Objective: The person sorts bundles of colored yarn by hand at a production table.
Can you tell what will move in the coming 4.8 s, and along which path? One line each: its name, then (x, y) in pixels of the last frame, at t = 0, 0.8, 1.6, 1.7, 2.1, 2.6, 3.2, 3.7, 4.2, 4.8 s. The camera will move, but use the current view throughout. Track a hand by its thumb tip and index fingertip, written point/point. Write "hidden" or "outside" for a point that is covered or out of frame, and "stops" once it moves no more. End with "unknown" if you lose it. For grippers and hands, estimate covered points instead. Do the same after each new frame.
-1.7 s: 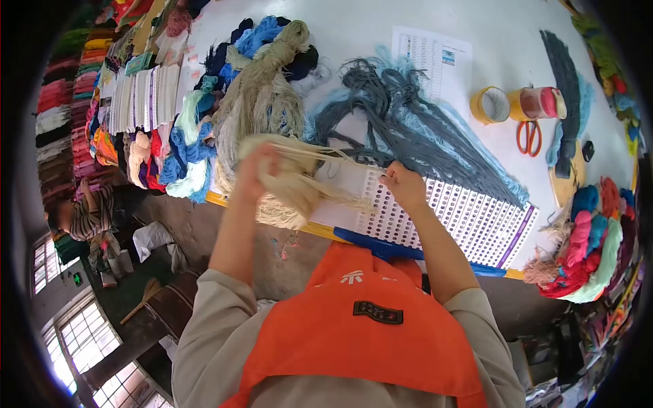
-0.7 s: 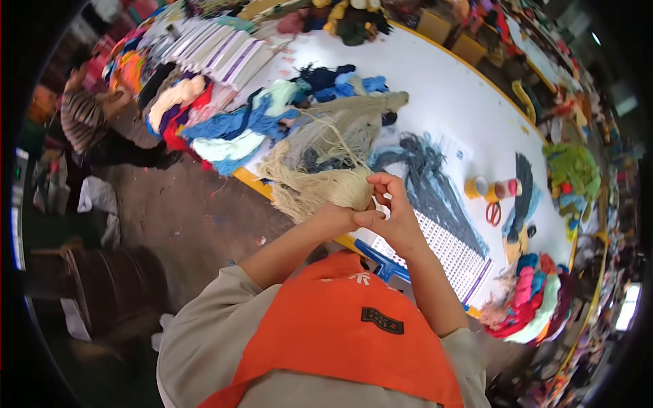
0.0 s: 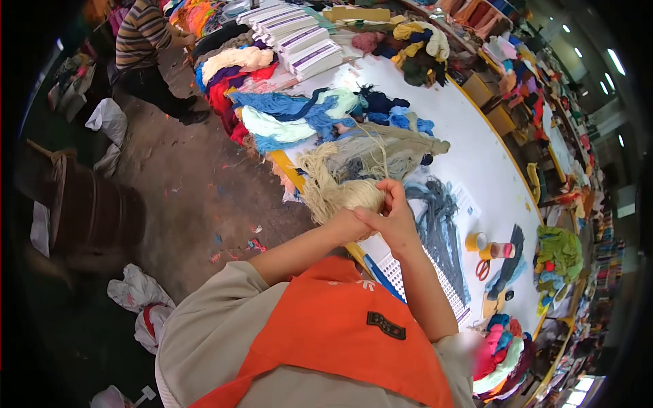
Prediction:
cream yarn bundle: (342, 196) (387, 204) (428, 216) (429, 215) (427, 214) (409, 173) (393, 214) (409, 211) (415, 206) (439, 201)
left hand: (386, 220)/(391, 210) (424, 221)/(431, 223) (452, 237)/(453, 239) (452, 235)/(454, 238) (437, 200)/(438, 206) (428, 181)/(425, 183) (419, 241)/(416, 242) (426, 232)/(425, 237) (421, 195)/(420, 198) (452, 199)/(451, 200)
right hand: (358, 214)/(377, 185) (430, 236)/(429, 232) (456, 245)/(453, 243) (459, 244)/(455, 242) (485, 257)/(480, 257) (477, 302)/(478, 301) (430, 245)/(431, 245) (431, 247)/(431, 247) (427, 246)/(430, 247) (447, 229)/(450, 228)

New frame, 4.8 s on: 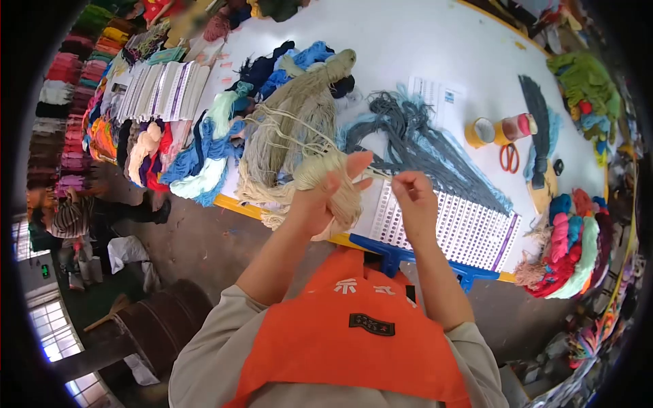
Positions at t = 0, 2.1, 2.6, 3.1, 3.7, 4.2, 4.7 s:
cream yarn bundle: (324, 184) (291, 168) (356, 170) (365, 166) (356, 166) (341, 151) (321, 205)
left hand: (334, 171)/(357, 153) (246, 114)/(259, 107) (409, 184)/(405, 186) (412, 182)/(409, 182) (390, 179)/(386, 178) (351, 135)/(357, 130) (363, 201)/(394, 190)
right hand: (391, 186)/(396, 180) (566, 266)/(563, 261) (421, 186)/(422, 185) (424, 186)/(425, 184) (418, 188)/(422, 186) (411, 188)/(417, 182) (387, 217)/(385, 214)

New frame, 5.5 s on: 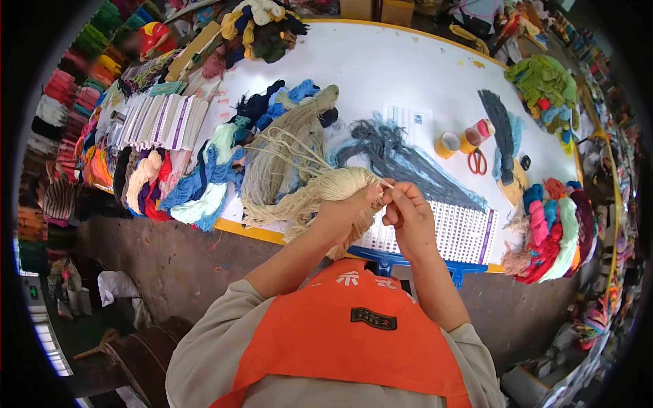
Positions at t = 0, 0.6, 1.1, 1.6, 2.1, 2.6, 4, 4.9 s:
cream yarn bundle: (329, 192) (275, 183) (349, 179) (355, 184) (362, 180) (335, 167) (325, 198) (360, 186)
left hand: (376, 186)/(389, 183) (214, 133)/(219, 131) (398, 183)/(397, 189) (402, 195)/(398, 199) (411, 196)/(410, 200) (314, 134)/(315, 136) (372, 190)/(382, 185) (368, 161)/(377, 161)
right hand: (396, 192)/(388, 192) (539, 253)/(538, 252) (424, 193)/(423, 192) (410, 194)/(412, 192) (411, 195)/(411, 194) (406, 199)/(411, 196) (384, 200)/(384, 195) (477, 184)/(467, 187)

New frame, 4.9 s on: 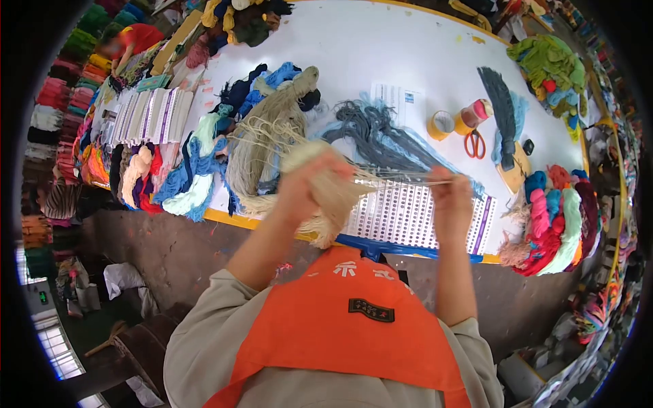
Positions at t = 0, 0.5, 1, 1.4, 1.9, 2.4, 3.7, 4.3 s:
cream yarn bundle: (321, 184) (303, 159) (342, 169) (349, 166) (347, 174) (322, 152) (306, 209) (313, 184)
left hand: (329, 157)/(341, 155) (301, 127)/(309, 125) (395, 179)/(392, 183) (396, 178)/(393, 180) (391, 186)/(387, 183) (313, 128)/(317, 131) (344, 202)/(366, 200) (275, 150)/(280, 150)
right hand: (463, 179)/(451, 181) (514, 216)/(514, 212) (404, 182)/(406, 182) (406, 183)/(408, 181) (402, 186)/(406, 185) (399, 186)/(405, 185) (358, 219)/(357, 219) (502, 206)/(497, 205)

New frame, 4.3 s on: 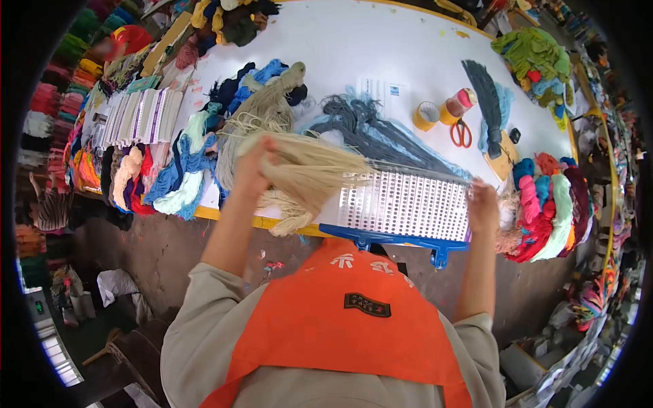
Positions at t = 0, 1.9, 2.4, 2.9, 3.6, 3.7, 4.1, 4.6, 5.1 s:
cream yarn bundle: (301, 171) (349, 158) (347, 142) (326, 168) (338, 165) (338, 164) (293, 164) (342, 165) (349, 167)
left hand: (264, 139)/(268, 139) (353, 149)/(354, 151) (360, 131)/(372, 136) (358, 156)/(372, 154) (379, 160)/(392, 160) (358, 150)/(368, 159) (262, 140)/(262, 130) (396, 174)/(393, 177) (400, 176)/(390, 182)
right hand: (490, 188)/(485, 186) (398, 176)/(402, 172) (391, 163)/(394, 158) (377, 170)/(374, 169) (400, 167)/(397, 164) (431, 159)/(425, 158) (518, 209)/(515, 208) (407, 172)/(408, 171) (407, 174)/(410, 172)

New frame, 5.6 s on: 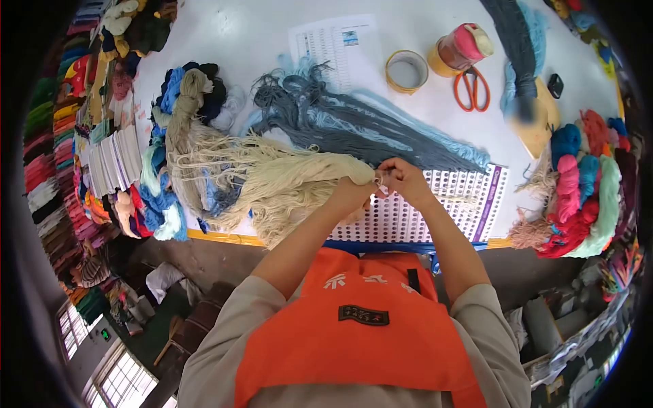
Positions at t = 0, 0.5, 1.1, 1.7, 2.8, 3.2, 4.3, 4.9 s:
cream yarn bundle: (306, 178) (248, 184) (217, 311) (207, 322) (176, 244) (287, 185) (307, 187) (237, 241)
left hand: (381, 188)/(384, 185) (196, 161)/(201, 159) (229, 325)/(252, 291) (227, 337)/(235, 327) (175, 227)/(176, 202) (376, 178)/(377, 184) (371, 180)/(367, 173) (249, 235)/(271, 210)
right hand: (384, 180)/(382, 172) (376, 181)/(384, 177) (258, 312)/(257, 300) (241, 350)/(241, 344) (547, 205)/(547, 197) (393, 176)/(395, 174) (389, 188)/(394, 178) (365, 196)/(374, 185)

